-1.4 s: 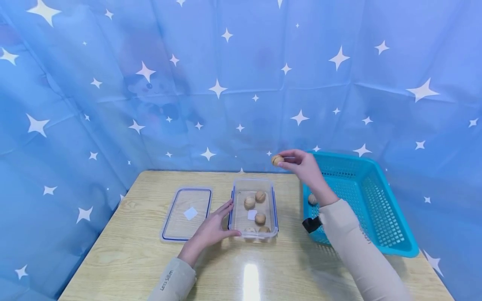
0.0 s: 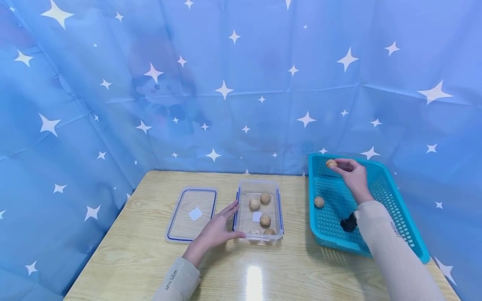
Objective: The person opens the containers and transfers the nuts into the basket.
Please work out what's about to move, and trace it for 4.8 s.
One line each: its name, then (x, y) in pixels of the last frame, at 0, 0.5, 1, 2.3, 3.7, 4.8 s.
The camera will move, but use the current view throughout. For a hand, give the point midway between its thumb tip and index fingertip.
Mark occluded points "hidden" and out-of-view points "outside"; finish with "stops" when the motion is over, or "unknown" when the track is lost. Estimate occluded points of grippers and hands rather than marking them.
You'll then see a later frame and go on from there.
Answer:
brown walnut: (331, 164) (325, 179) (320, 191) (320, 196) stops
right hand: (341, 163) (334, 178) (327, 189) (332, 180) (301, 162) (265, 200)

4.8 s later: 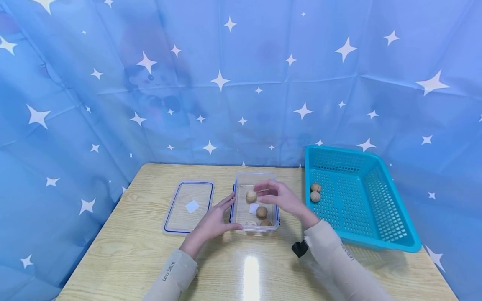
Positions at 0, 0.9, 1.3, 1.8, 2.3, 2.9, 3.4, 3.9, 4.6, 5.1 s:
small pale walnut: (252, 224) (243, 223) (240, 221) (239, 216) (246, 198) (265, 171) (304, 152) (322, 165) (317, 179) (314, 183)
right hand: (262, 193) (249, 221) (245, 221) (245, 216) (251, 198) (272, 170) (311, 150) (331, 163) (325, 178) (323, 183)

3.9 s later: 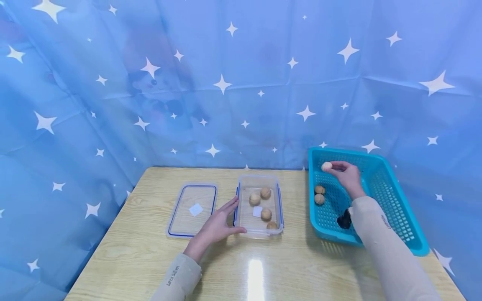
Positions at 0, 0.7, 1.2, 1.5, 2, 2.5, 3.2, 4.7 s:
small pale walnut: (326, 167) (321, 181) (318, 186) stops
right hand: (335, 165) (329, 180) (327, 185) (327, 184) (330, 176) (318, 159) (281, 168) (252, 202)

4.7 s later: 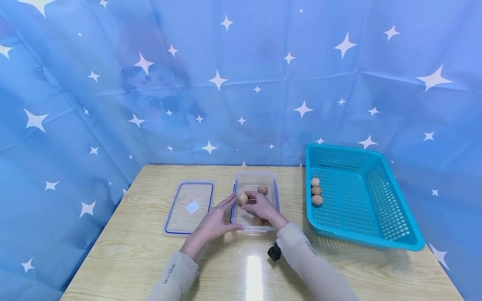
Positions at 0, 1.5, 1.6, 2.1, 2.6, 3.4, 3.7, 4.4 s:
large light tan walnut: (243, 199) (259, 175) (263, 171) (292, 157) (313, 156) (325, 175) (325, 181) (325, 186)
right hand: (249, 199) (264, 175) (269, 171) (298, 156) (319, 155) (332, 174) (334, 180) (333, 185)

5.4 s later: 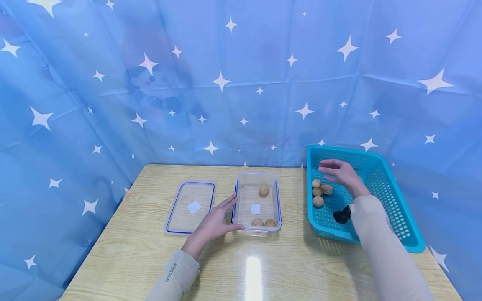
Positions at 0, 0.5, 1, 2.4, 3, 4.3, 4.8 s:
round brown walnut: (258, 222) (258, 222) (258, 222) hidden (241, 221) (247, 200) (267, 172)
right hand: (326, 164) (310, 165) (290, 176) (251, 213) (247, 221) (254, 199) (275, 172)

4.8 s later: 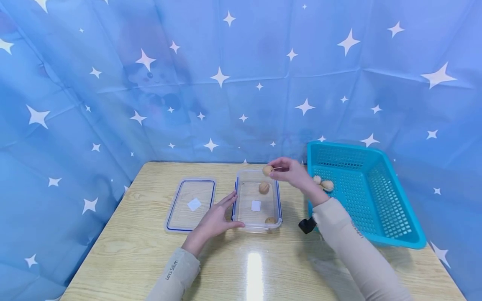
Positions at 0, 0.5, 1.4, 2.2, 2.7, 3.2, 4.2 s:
round brown walnut: (267, 170) (299, 150) (325, 167) (325, 177) stops
right hand: (275, 170) (307, 149) (333, 166) (333, 176) (341, 171) (344, 159) (319, 141)

